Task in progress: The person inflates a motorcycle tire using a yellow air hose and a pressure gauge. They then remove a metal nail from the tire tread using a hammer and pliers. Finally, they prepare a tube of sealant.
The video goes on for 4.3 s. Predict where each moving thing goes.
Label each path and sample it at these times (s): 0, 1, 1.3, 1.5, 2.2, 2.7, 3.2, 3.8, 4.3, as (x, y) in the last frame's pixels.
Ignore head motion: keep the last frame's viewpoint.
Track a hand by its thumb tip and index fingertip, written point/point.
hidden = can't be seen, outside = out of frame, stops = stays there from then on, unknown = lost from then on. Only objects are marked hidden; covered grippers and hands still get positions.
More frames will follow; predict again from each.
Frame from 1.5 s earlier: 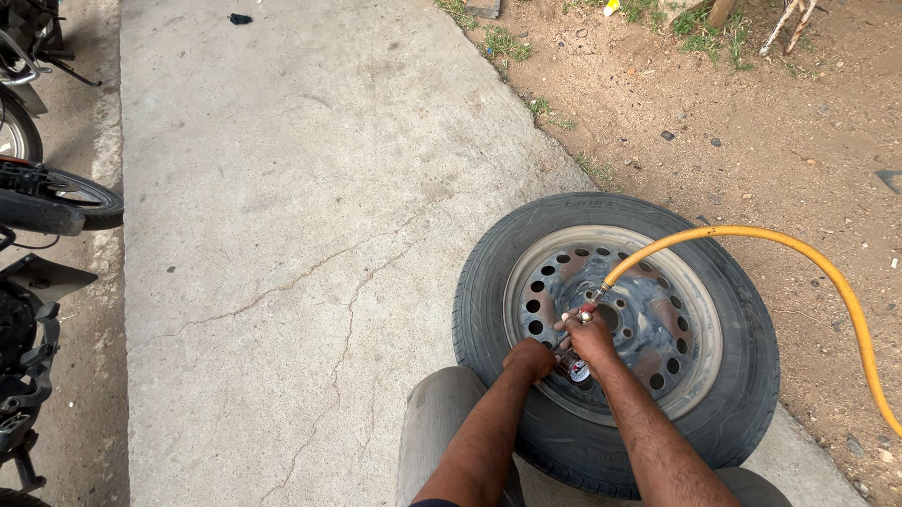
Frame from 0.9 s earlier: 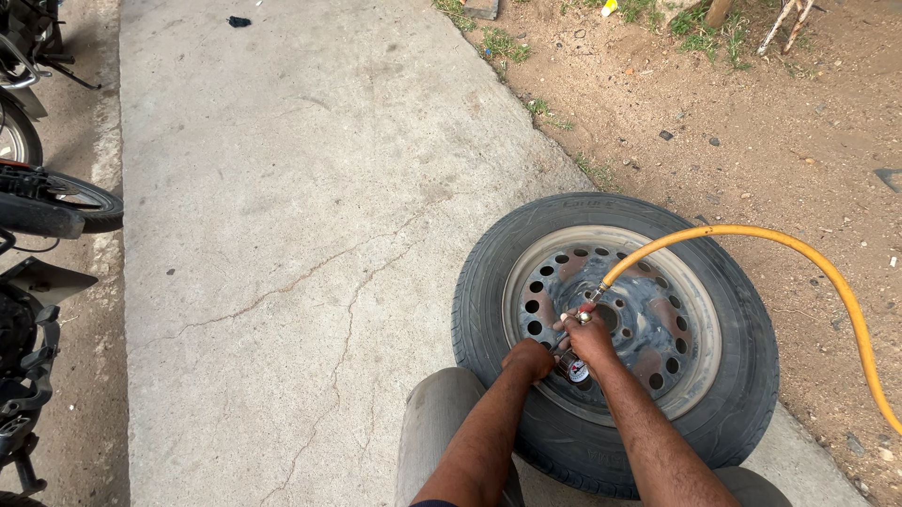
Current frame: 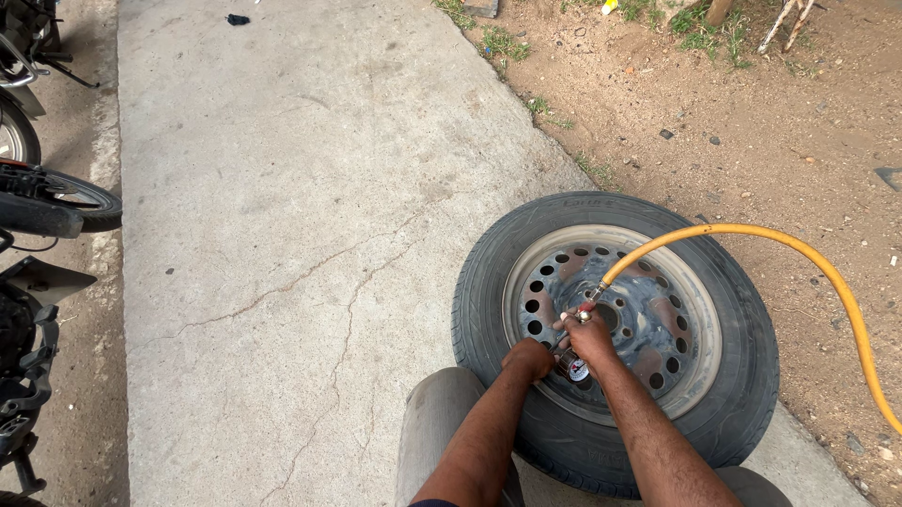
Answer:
yellow air hose with nozzle: (761, 231) (761, 231) (762, 230) (762, 231) (762, 232) (786, 238) (796, 249) (797, 242) (798, 250)

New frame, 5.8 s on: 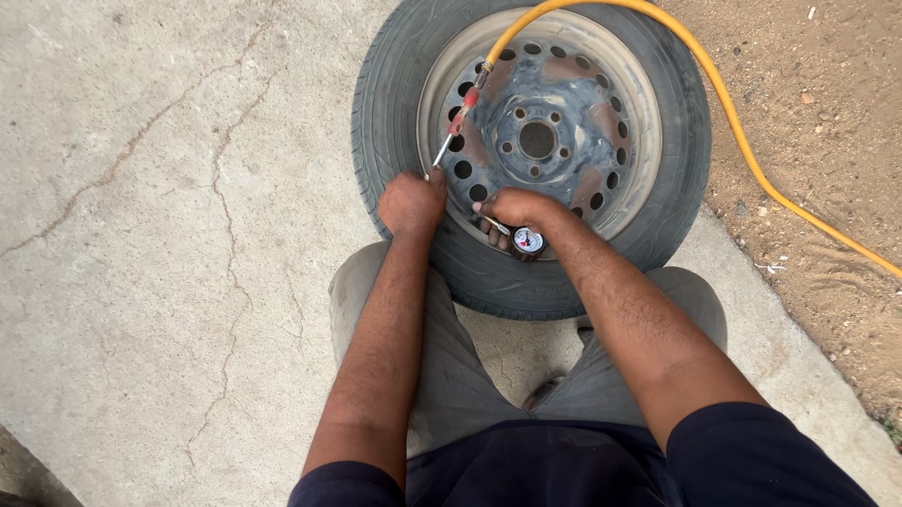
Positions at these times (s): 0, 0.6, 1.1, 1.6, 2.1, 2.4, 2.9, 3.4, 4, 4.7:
car tire on steel rim: (533, 145) (533, 145) (533, 145) (533, 145) (533, 145) (533, 145) (532, 148) (568, 119) outside outside
yellow air hose with nozzle: (676, 28) (682, 34) (782, 57) outside (777, 181) (872, 168) stops
round dial pressure gauge: (527, 241) (524, 239) (573, 252) (807, 190) (734, 287) (721, 300) (726, 320) stops
left hand: (438, 170)/(418, 187) (438, 168)/(421, 185) (498, 214)/(492, 216) (573, 248)/(552, 213) (564, 248)/(544, 223) (549, 239)/(528, 215) (399, 276)/(413, 276) (405, 242)/(431, 253) outside (489, 177)/(394, 166)
right hand: (476, 205)/(483, 224) (470, 209)/(477, 226) (497, 180)/(498, 190) (758, 187)/(760, 171) (707, 296)/(710, 290) (694, 303)/(701, 300) (641, 258)/(626, 257) (710, 232)/(660, 242) outside outside

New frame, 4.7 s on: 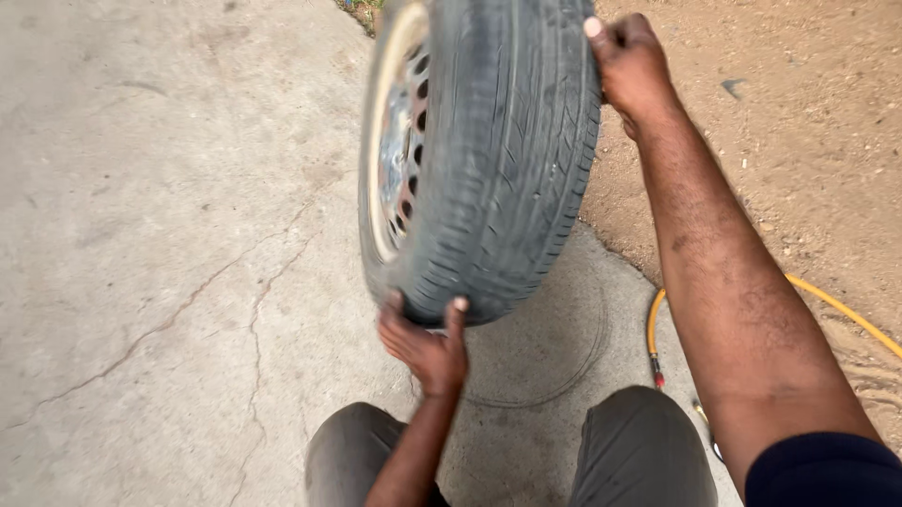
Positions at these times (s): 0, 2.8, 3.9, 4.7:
car tire on steel rim: (479, 158) (373, 251) (440, 277) (301, 156)
left hand: (460, 300)/(387, 296) (382, 224)/(277, 207) (382, 221)/(325, 149) (378, 466)/(258, 386)
right hand: (591, 30)/(595, 44) (680, 437)/(680, 437) (706, 413)/(712, 412) (508, 412)/(519, 317)

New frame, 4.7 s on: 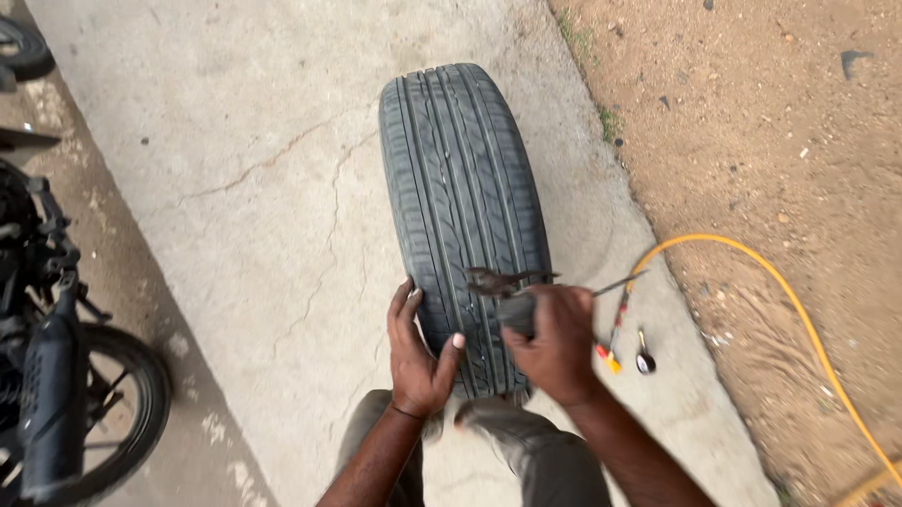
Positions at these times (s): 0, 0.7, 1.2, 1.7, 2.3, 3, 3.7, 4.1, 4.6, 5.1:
car tire on steel rim: (465, 225) (479, 265) (457, 320) (400, 272) (475, 245) (471, 239) (473, 246) (474, 249) (467, 246) (464, 232)
metal pliers: (500, 282) (461, 381) (400, 337) (334, 289) (408, 232) (412, 223) (410, 222) (407, 220) (409, 220) (413, 190)
black T-handle reamer tool: (543, 306) (511, 390) (539, 373) (574, 351) (552, 311) (487, 272) (583, 240) (576, 244) (470, 208) (501, 275)
left hand: (456, 330)/(411, 285) (468, 368)/(451, 376) (463, 266)/(452, 257) (355, 278)/(318, 278) (436, 221)/(399, 219) (436, 214)/(398, 212) (433, 214)/(398, 211) (431, 212)/(396, 209) (432, 214)/(398, 211) (428, 185)/(398, 184)
right hand: (511, 324)/(529, 292) (497, 411)/(515, 389) (548, 343)/(547, 311) (541, 363)/(534, 322) (534, 327)/(534, 287) (495, 293)/(493, 251) (565, 255)/(549, 242) (551, 265)/(542, 247) (496, 241)/(492, 209) (488, 287)/(491, 250)

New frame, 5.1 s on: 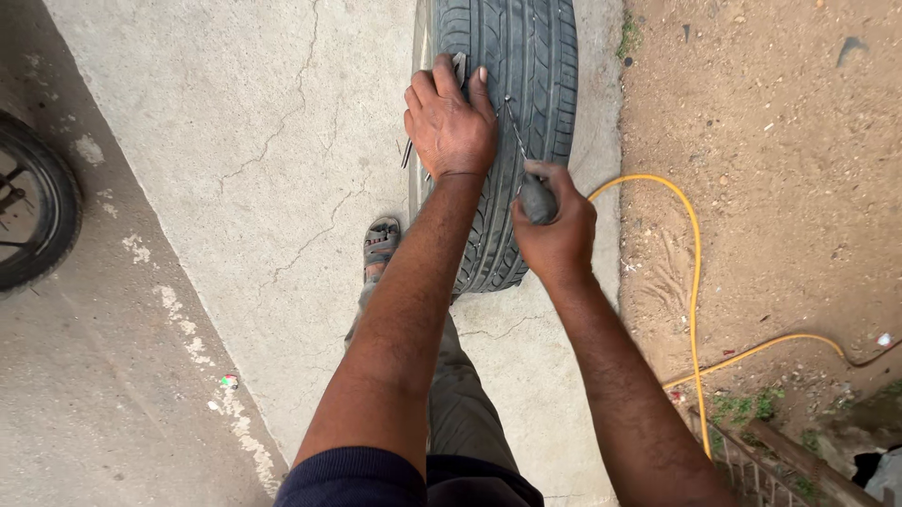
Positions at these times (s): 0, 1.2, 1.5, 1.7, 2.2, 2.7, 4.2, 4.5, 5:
car tire on steel rim: (498, 134) (495, 118) (498, 120) (501, 119) (498, 124) (504, 134) (509, 175) (498, 175) (478, 169)
metal pliers: (458, 70) (453, 70) (449, 77) (441, 77) (430, 105) (440, 144) (464, 143) (449, 136) (435, 132)
black T-handle reamer tool: (533, 192) (503, 176) (493, 195) (489, 202) (466, 217) (475, 262) (536, 303) (581, 259) (532, 285)
left hand: (478, 71)/(443, 57) (475, 71)/(440, 55) (479, 74)/(438, 60) (484, 78)/(435, 63) (487, 106)/(429, 94) (489, 156)/(437, 148) (488, 127)/(460, 108) (470, 121)/(443, 104) (455, 121)/(427, 99)
right hand: (516, 199)/(532, 166) (493, 183)/(515, 150) (480, 185)/(506, 163) (477, 193)/(505, 168) (457, 205)/(489, 185) (462, 254)/(500, 231) (520, 299)/(538, 270) (556, 275)/(556, 245) (518, 277)/(524, 251)

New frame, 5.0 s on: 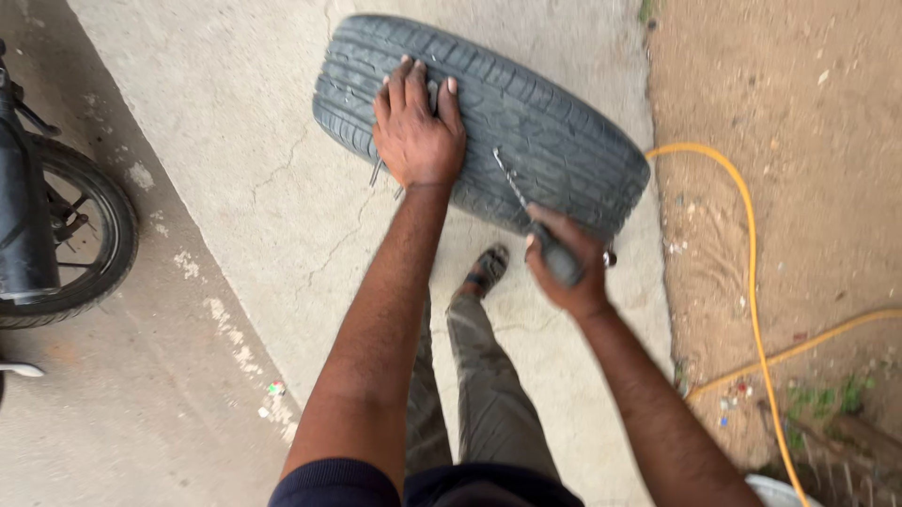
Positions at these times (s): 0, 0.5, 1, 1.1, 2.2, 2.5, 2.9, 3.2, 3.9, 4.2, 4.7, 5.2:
car tire on steel rim: (481, 131) (479, 120) (494, 100) (500, 100) (482, 96) (484, 102) (486, 88) (493, 82) (504, 72) (512, 71) (517, 74) (500, 134)
metal pliers: (431, 96) (436, 77) (459, 51) (466, 47) (388, 129) (387, 133) (393, 116) (400, 107) (421, 95) (431, 91) (427, 104) (428, 101)
black T-handle reamer tool: (548, 245) (514, 247) (528, 227) (527, 222) (619, 156) (615, 143) (526, 203) (523, 198) (543, 186) (541, 184) (605, 189) (564, 198)
left hand: (450, 81)/(420, 63) (453, 62)/(423, 47) (475, 35)/(443, 24) (482, 29)/(450, 18) (459, 30)/(428, 19) (456, 38)/(427, 25) (464, 16)/(436, 5) (475, 5)/outside outside outside (507, 3)/outside (442, 90)/(423, 77)
right hand: (533, 239)/(536, 209) (506, 228)/(517, 201) (522, 205)/(536, 178) (521, 200)/(540, 173) (591, 165)/(580, 141) (586, 163)/(577, 139) (518, 187)/(529, 158) (517, 177)/(533, 152) (534, 163)/(554, 138) (540, 158)/(563, 136) (572, 183)/(589, 146) (559, 216)/(586, 145)

